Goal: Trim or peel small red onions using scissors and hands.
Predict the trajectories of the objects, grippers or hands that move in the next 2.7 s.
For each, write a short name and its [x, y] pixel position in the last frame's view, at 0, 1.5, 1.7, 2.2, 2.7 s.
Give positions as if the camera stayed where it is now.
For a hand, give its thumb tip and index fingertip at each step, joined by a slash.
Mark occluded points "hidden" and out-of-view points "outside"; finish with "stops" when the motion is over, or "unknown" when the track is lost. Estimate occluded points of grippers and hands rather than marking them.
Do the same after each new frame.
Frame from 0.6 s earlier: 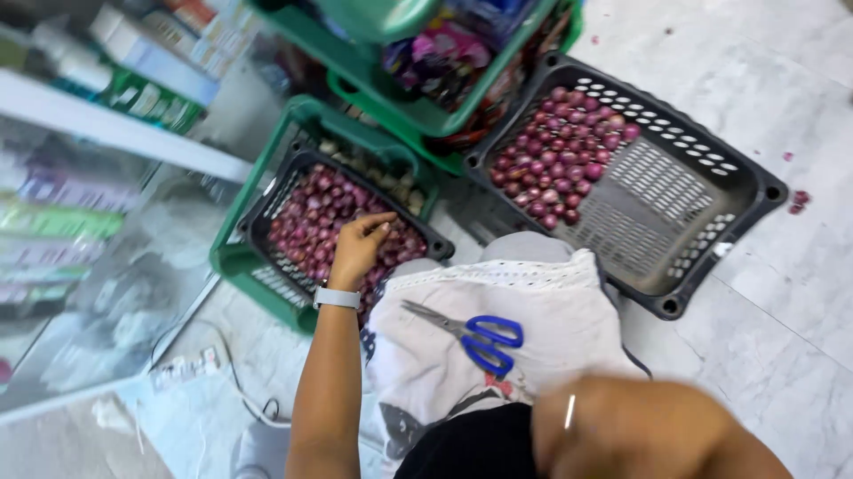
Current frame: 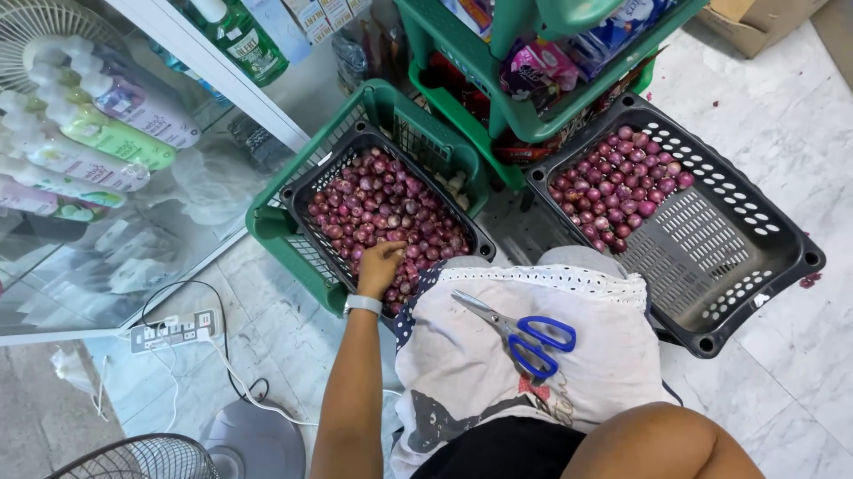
left hand: [401, 252]/[404, 242] [423, 289]/[418, 264] [401, 282]/[406, 260] [398, 285]/[406, 258] [403, 290]/[411, 263]
right hand: [475, 435]/[470, 419] [427, 268]/[431, 268] [433, 271]/[441, 274] [502, 359]/[501, 335] [518, 362]/[503, 323]

